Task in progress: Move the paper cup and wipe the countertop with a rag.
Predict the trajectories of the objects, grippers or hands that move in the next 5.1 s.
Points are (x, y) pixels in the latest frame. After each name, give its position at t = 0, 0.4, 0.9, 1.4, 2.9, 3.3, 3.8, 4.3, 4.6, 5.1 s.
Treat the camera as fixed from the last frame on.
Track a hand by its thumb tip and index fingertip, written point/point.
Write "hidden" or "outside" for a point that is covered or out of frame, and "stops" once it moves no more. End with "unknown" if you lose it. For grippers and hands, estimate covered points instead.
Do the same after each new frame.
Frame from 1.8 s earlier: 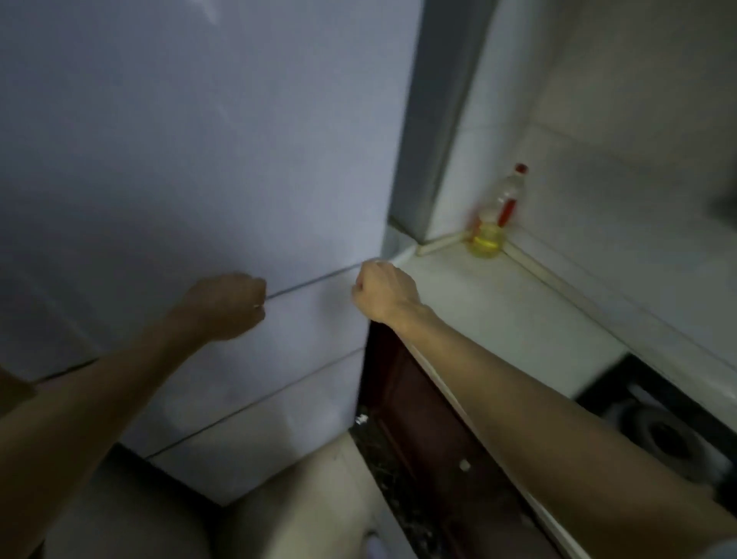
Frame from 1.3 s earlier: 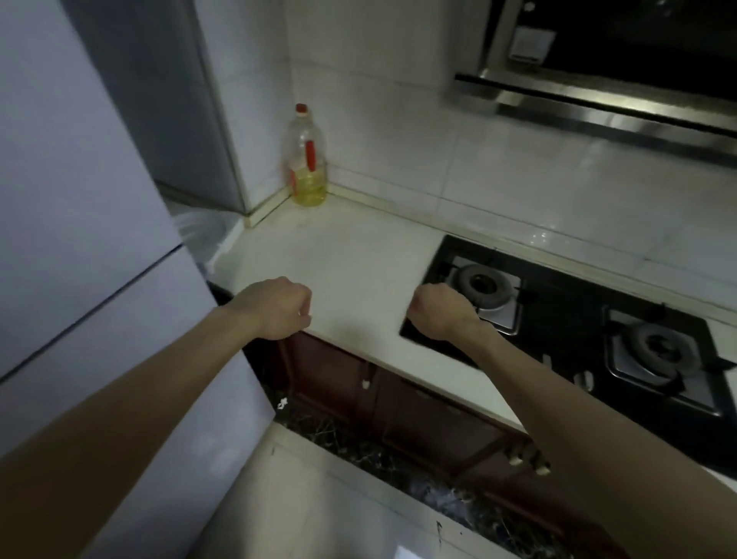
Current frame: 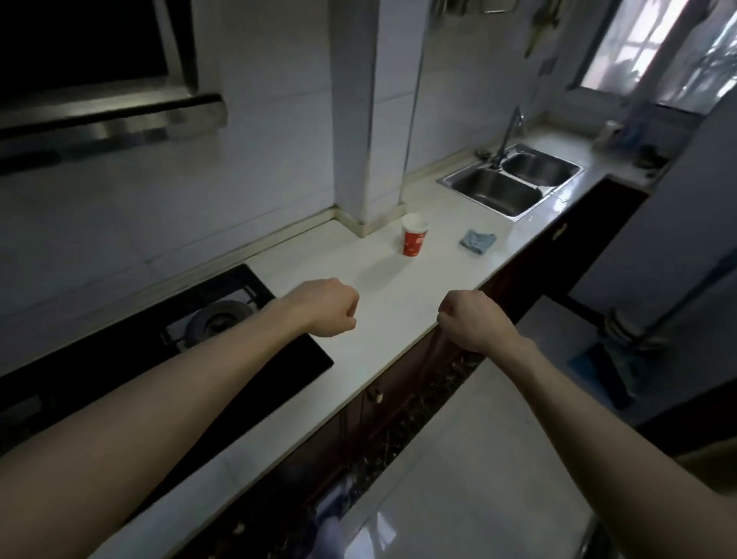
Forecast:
red paper cup: (415, 236) (415, 236) (415, 236) (415, 236) (404, 237) (345, 227) (303, 225) stops
left hand: (353, 315)/(347, 314) (389, 261)/(384, 263) (448, 243)/(440, 244) (428, 238)/(423, 242) (405, 237)/(399, 235) (354, 228)/(338, 227) (309, 223)/(296, 222) (330, 236)/(330, 236) (395, 258)/(395, 262) (493, 269)/(483, 260)
right hand: (449, 315)/(451, 319) (472, 278)/(479, 287) (523, 247)/(528, 254) (483, 231)/(483, 234) (411, 241)/(402, 216) (349, 230)/(342, 206) (305, 227)/(301, 201) (358, 216)/(352, 210) (455, 244)/(449, 243) (485, 246)/(476, 242)

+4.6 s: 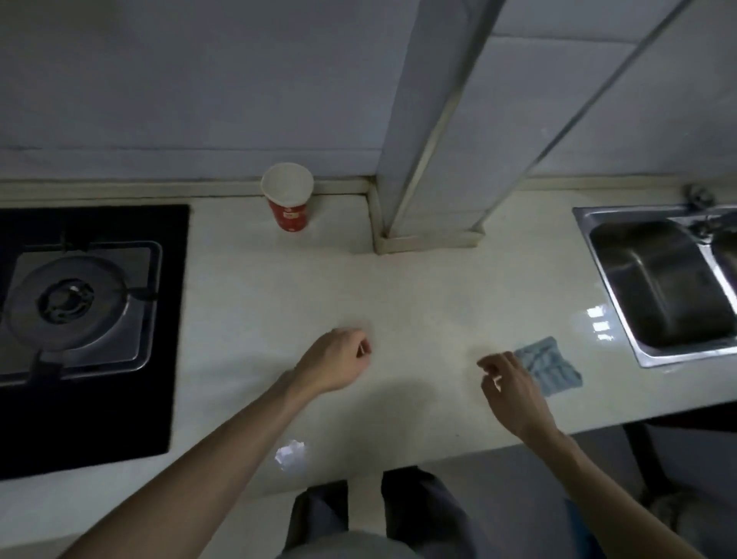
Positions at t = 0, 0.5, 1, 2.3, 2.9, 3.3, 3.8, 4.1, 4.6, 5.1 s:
blue-gray rag: (546, 368) (548, 367) (542, 372) (602, 325) (553, 208) (549, 199) (487, 201) (480, 199) (547, 199) (558, 203)
left hand: (363, 353)/(366, 351) (516, 463)/(518, 426) (537, 480)/(530, 430) (574, 360)/(563, 329) (560, 312)/(538, 286) (554, 313)/(538, 284) (552, 308)/(537, 283) (551, 309)/(537, 287) (554, 313)/(541, 285) (557, 315)/(540, 288)
right hand: (488, 379)/(481, 368) (542, 404)/(537, 379) (547, 428)/(542, 384) (606, 352)/(604, 322) (551, 227)/(551, 205) (540, 216)/(543, 194) (481, 229)/(479, 197) (478, 232)/(471, 198) (553, 235)/(548, 201) (551, 230)/(556, 200)

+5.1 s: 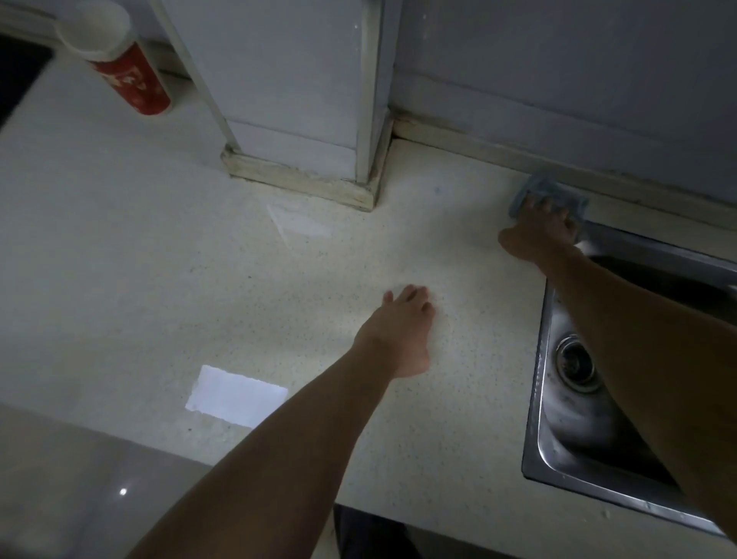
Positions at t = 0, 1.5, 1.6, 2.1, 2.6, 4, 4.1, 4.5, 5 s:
blue-gray rag: (549, 203) (502, 226) (452, 208) (417, 207) (511, 266) (392, 278) (352, 281) (492, 325) (353, 339)
left hand: (421, 343)/(427, 300) (410, 357)/(416, 314) (398, 385)/(402, 344) (371, 397)/(381, 358) (368, 402)/(383, 362) (336, 456)/(359, 407) (325, 468)/(348, 422) (316, 481)/(338, 430) (258, 504)/(280, 446)
right hand: (506, 232)/(535, 192) (465, 257)/(487, 213) (420, 245)/(435, 196) (398, 257)/(395, 198) (470, 298)/(498, 254) (357, 328)/(368, 266) (325, 337)/(327, 275) (472, 374)/(472, 312) (324, 392)/(333, 326)

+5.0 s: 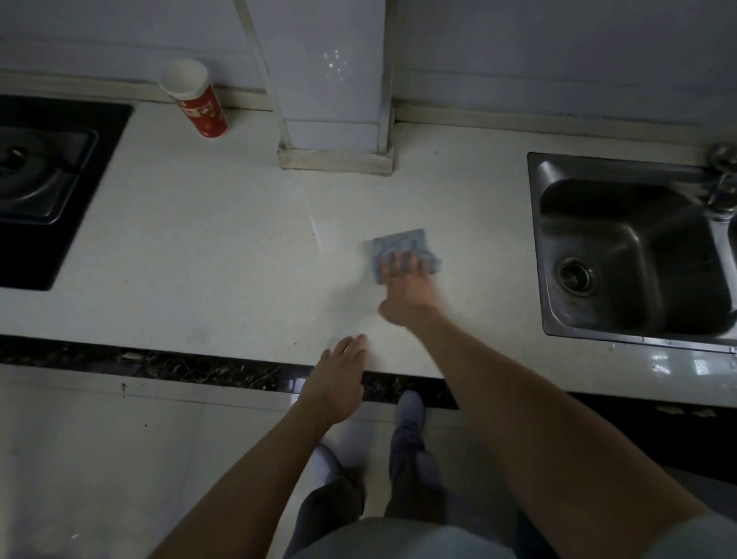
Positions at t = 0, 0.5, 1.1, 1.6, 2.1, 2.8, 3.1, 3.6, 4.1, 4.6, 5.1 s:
blue-gray rag: (402, 255) (527, 290) (398, 318) (502, 366) (353, 331) (376, 188) (368, 186) (302, 185) (389, 199) (281, 226) (341, 263)
left hand: (359, 377)/(364, 342) (346, 390)/(357, 361) (327, 396)/(335, 358) (313, 393)/(324, 348) (280, 378)/(293, 360) (285, 289)/(294, 261) (287, 296)/(297, 270) (280, 295)/(296, 270) (275, 316)/(287, 291) (230, 347)/(247, 324) (200, 366)/(215, 336)
right hand: (388, 297)/(385, 250) (505, 332)/(511, 285) (396, 369)/(385, 321) (463, 397)/(488, 355) (332, 377)/(338, 324) (357, 224)/(362, 185) (337, 219)/(355, 179) (307, 212)/(290, 182) (363, 224)/(380, 193) (284, 263)/(272, 226) (315, 290)/(333, 255)

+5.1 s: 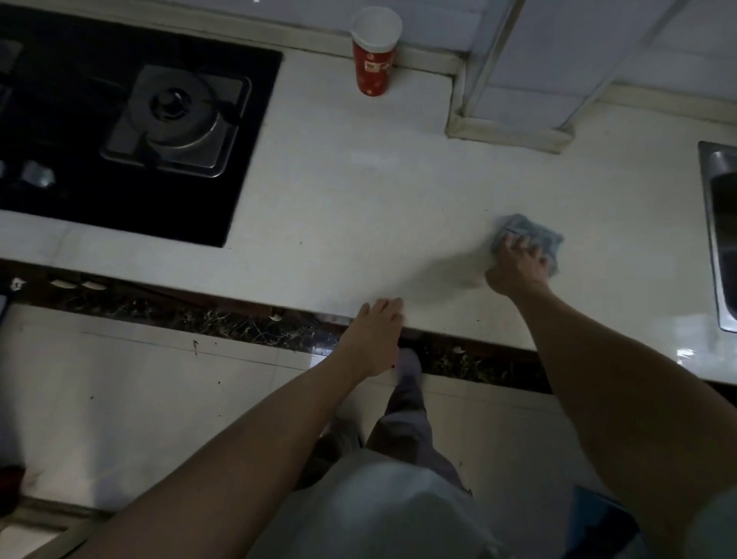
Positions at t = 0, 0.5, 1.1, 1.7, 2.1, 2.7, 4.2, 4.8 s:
blue-gray rag: (527, 243) (507, 285) (415, 302) (403, 224) (411, 142) (424, 82) (353, 291) (367, 183)
left hand: (396, 337)/(400, 308) (383, 347)/(393, 317) (355, 337)/(361, 310) (348, 281)/(359, 262) (378, 216)/(380, 199) (377, 225)/(379, 198) (302, 297)/(311, 280) (326, 245)/(332, 215)
right hand: (495, 269)/(512, 234) (501, 333)/(494, 284) (387, 337)/(400, 291) (385, 261)/(388, 220) (393, 178)/(396, 138) (407, 108)/(409, 82) (315, 334)/(335, 287) (340, 214)/(351, 175)

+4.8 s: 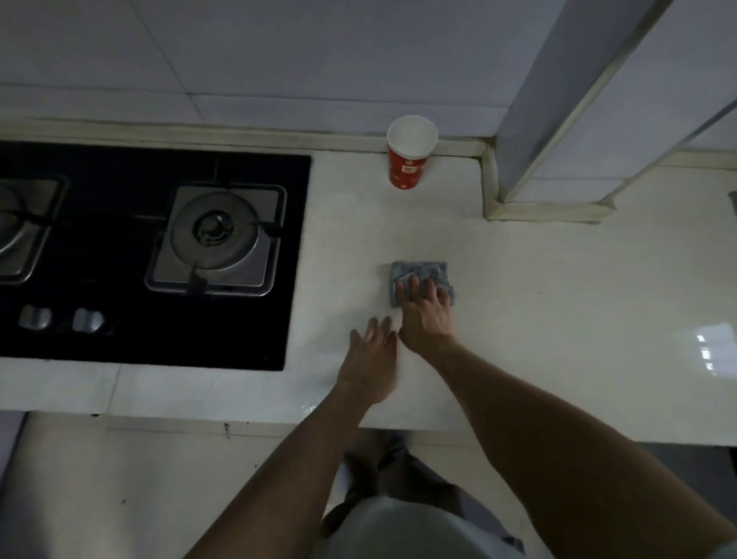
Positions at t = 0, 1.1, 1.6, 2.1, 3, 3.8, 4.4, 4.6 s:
blue-gray rag: (420, 284) (419, 220) (406, 313) (354, 403) (355, 230) (350, 161) (330, 192) (326, 227)
left hand: (392, 358)/(390, 322) (395, 337)/(396, 306) (334, 401)/(345, 371) (285, 437)/(299, 404) (325, 315)/(334, 284) (331, 303)/(340, 281) (324, 318)/(332, 300) (305, 351)/(315, 338)
right hand: (397, 318)/(401, 276) (413, 269)/(401, 223) (394, 366)/(390, 314) (323, 452)/(336, 393) (332, 277)/(339, 224) (325, 200)/(333, 158) (315, 243)/(312, 196) (313, 275)/(308, 227)

